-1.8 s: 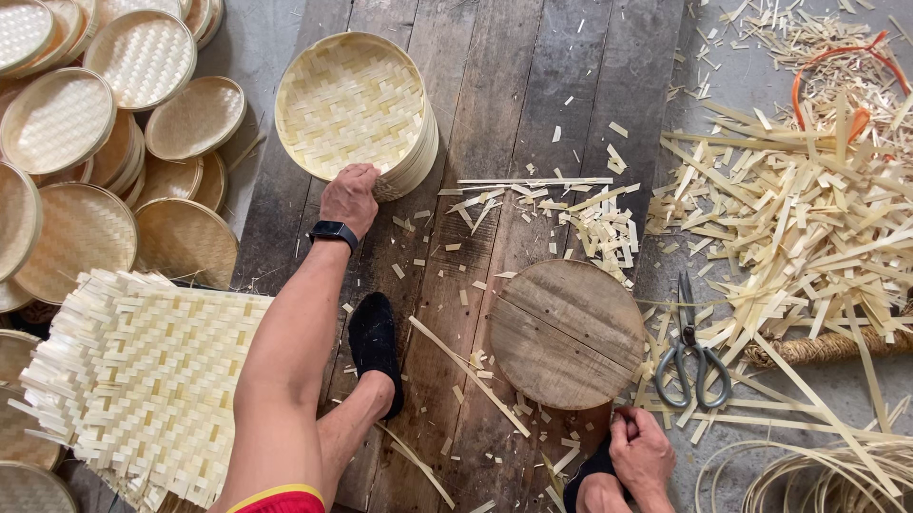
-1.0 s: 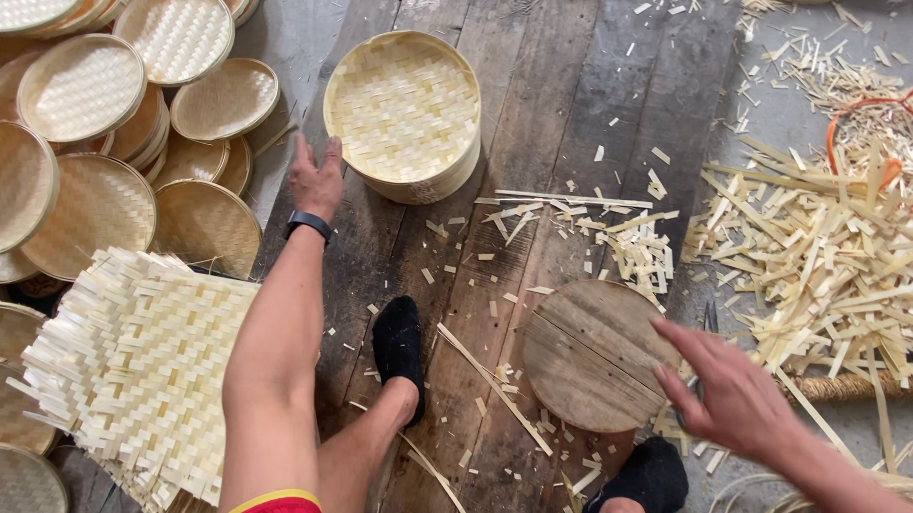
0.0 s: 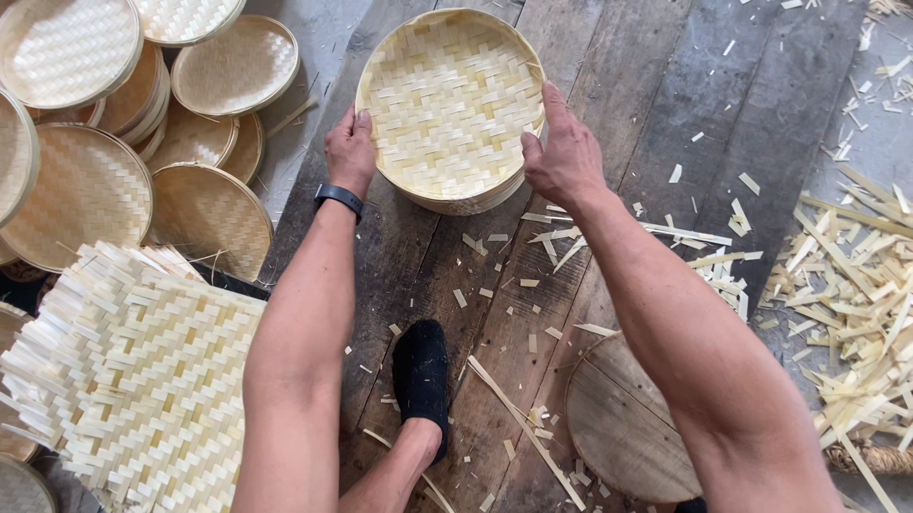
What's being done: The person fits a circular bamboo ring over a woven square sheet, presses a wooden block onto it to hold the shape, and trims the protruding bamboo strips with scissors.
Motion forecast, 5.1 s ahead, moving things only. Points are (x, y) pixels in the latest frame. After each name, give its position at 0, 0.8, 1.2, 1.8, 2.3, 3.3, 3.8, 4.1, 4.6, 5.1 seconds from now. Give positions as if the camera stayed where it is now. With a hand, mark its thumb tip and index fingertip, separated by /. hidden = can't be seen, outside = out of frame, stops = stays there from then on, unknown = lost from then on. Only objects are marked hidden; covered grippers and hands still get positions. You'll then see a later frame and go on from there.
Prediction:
square woven bamboo sheet: (168, 393) (194, 359) (147, 328) (149, 349) (639, 392) (597, 381) (597, 384) (602, 389) (593, 369) (586, 365)
round wooden block: (645, 416) (636, 386) (596, 374) (602, 370) hidden hidden hidden hidden hidden hidden
left hand: (365, 109)/(362, 93) (249, 398)/(250, 391) (74, 417)/(82, 427) (92, 392)/(89, 400) (611, 510)/(622, 476) (534, 366)/(513, 348) (526, 365)/(516, 353) (563, 404)/(542, 389) (557, 460)/(550, 453) (569, 473)/(566, 467)
right hand: (528, 139)/(555, 81) (681, 457)/(667, 464) (625, 460)/(616, 474) (645, 469)/(634, 462) (743, 482)/(688, 460) (680, 437)/(682, 434) (681, 440)/(684, 435) (678, 438)/(683, 434) (683, 434)/(689, 430) outside

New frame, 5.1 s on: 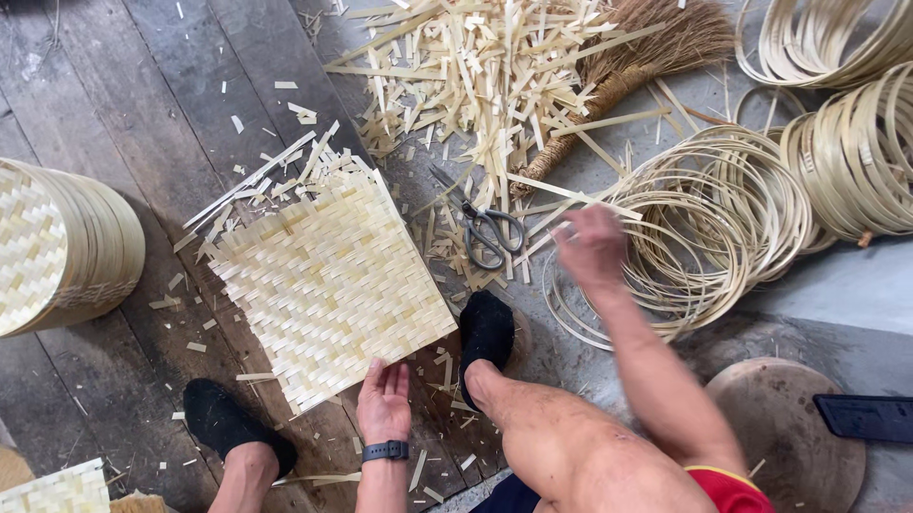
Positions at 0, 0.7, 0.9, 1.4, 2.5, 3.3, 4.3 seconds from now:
thin bamboo ring: hidden (511, 235) (433, 277) (350, 321) (313, 310) (301, 310) (310, 298)
left hand: (379, 363)/(382, 361) (359, 282)/(382, 262) (298, 278)/(332, 287) (209, 320)/(231, 349) (214, 359)/(249, 376) (202, 352)/(227, 368) (214, 337)/(223, 330)
right hand: (557, 231)/(566, 218) (619, 181)/(631, 186) (518, 201)/(531, 202) (424, 197)/(453, 228) (431, 231)/(418, 274) (408, 240)/(395, 276) (390, 247)/(391, 239)

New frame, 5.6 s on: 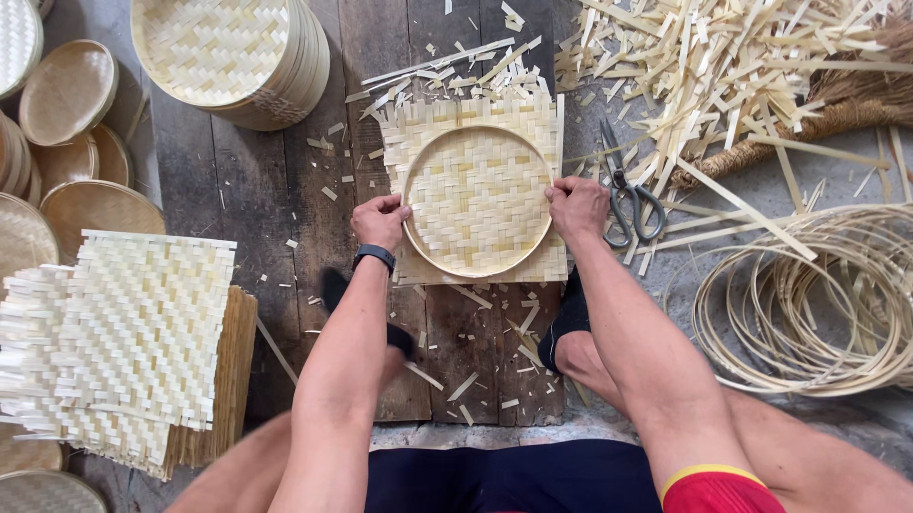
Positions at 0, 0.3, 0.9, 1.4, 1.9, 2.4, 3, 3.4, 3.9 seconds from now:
square woven bamboo sheet: (476, 194) (476, 194) (476, 194) (483, 187) (491, 192) (487, 184) (479, 205) (476, 213) (471, 213)
left hand: (406, 208)/(396, 196) (405, 208)/(398, 197) (406, 210)/(401, 199) (454, 142)/(444, 122) (479, 125)/(477, 122) (478, 121)/(478, 121) (480, 122)/(465, 142) (477, 130)/(462, 149) (437, 135)/(425, 170)
right hand: (550, 189)/(557, 182) (550, 189)/(557, 181) (551, 189)/(559, 181) (487, 279)/(454, 220) (458, 294)/(458, 224) (456, 216)/(463, 194) (527, 111)/(540, 122) (518, 125)/(517, 159) (517, 128)/(520, 156)

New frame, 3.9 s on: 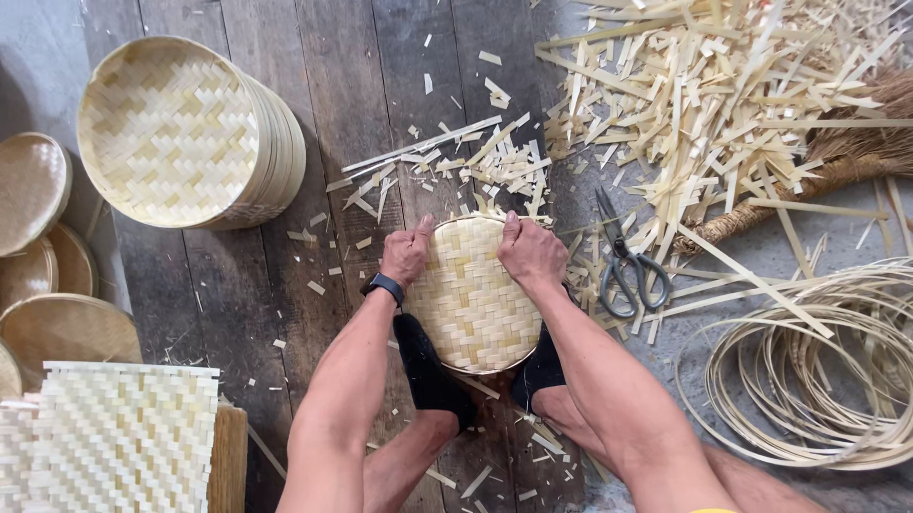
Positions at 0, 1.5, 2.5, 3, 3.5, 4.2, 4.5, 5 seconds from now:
square woven bamboo sheet: (472, 295) (487, 311) (481, 299) (499, 294) (512, 296) (499, 306) (499, 308) (503, 300)
thin bamboo ring: (472, 295) (484, 306) (481, 301) (494, 296) (509, 297) (497, 302) stops
round wooden block: hidden (488, 304) (480, 302) (498, 296) (513, 296) (503, 301) stops
metal scissors: (622, 254) (607, 298) (629, 308) (580, 278) (582, 264) (590, 265) (567, 257) (577, 263)
left hand: (428, 220)/(419, 252) (517, 344)/(488, 273) (581, 313)/(566, 259) (534, 300)/(462, 263) (542, 314)/(491, 255) (513, 343)/(516, 259) (503, 349)/(526, 267) (535, 327)/(493, 257)
right hand: (512, 215)/(518, 237) (608, 329)/(607, 305) (614, 310)/(625, 313) (588, 301)/(616, 280) (583, 283)/(616, 270) (608, 274)/(627, 269) (602, 266)/(613, 264) (586, 286)/(614, 263)

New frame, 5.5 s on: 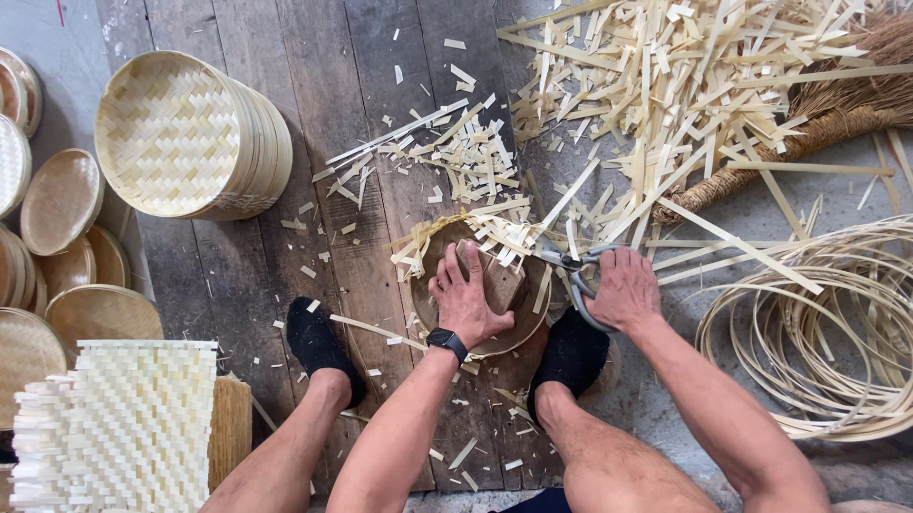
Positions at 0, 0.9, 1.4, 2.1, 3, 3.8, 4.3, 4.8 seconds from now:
thin bamboo ring: (479, 286) (476, 291) (470, 291) (470, 293) stops
round wooden block: (479, 285) (478, 290) (471, 289) (471, 292) (465, 292) stops
metal scissors: (573, 265) (583, 256) (569, 257) (546, 249) (537, 256) (549, 254) (538, 245) (579, 234)
left hand: (509, 318)/(467, 239) (491, 332)/(483, 247) (517, 301)/(445, 251) (493, 336)/(486, 259) (505, 314)/(448, 248) (479, 346)/(492, 264) (502, 328)/(455, 251) (490, 347)/(478, 261)
right hand: (574, 284)/(606, 265) (591, 262)/(610, 251) (583, 264)/(600, 249) (566, 251)/(581, 242) (566, 258)/(572, 242) (557, 260)/(576, 244) (568, 261)/(585, 239) (587, 256)/(609, 247)

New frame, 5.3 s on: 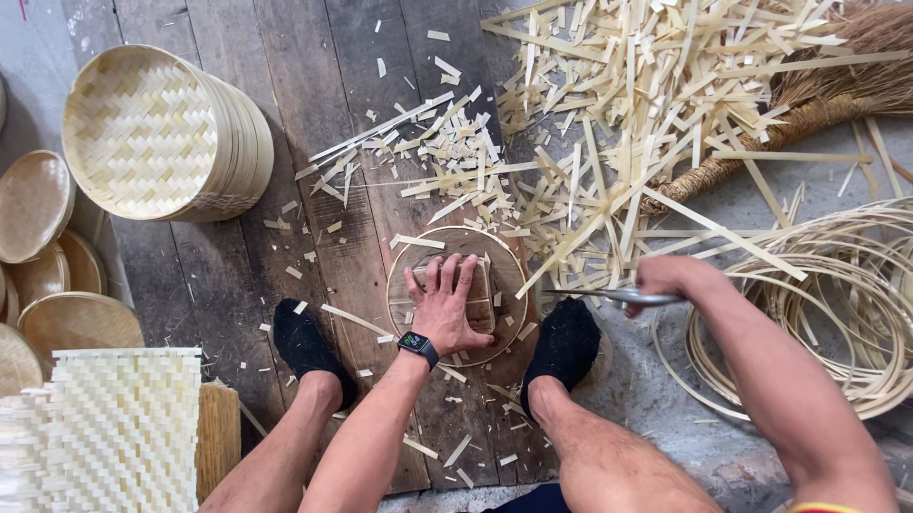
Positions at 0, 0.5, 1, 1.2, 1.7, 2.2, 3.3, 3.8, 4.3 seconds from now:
metal scissors: (621, 295) (583, 252) (579, 174) (581, 212) stops
left hand: (488, 344)/(471, 256) (487, 344)/(470, 256) (486, 348)/(469, 260) (460, 252)/(438, 219) (491, 237)/(475, 229) (397, 250)/(391, 254) (395, 267)/(390, 264) (362, 268)/(363, 269) (423, 339)/(423, 338)
right hand: (631, 318)/(648, 310) (561, 263)/(576, 262) (564, 193)/(594, 212) (584, 254)/(606, 237) (519, 274)/(525, 273) (517, 292)/(535, 286) (520, 301)/(516, 289) (523, 302)/(523, 289) (524, 300)/(523, 295)

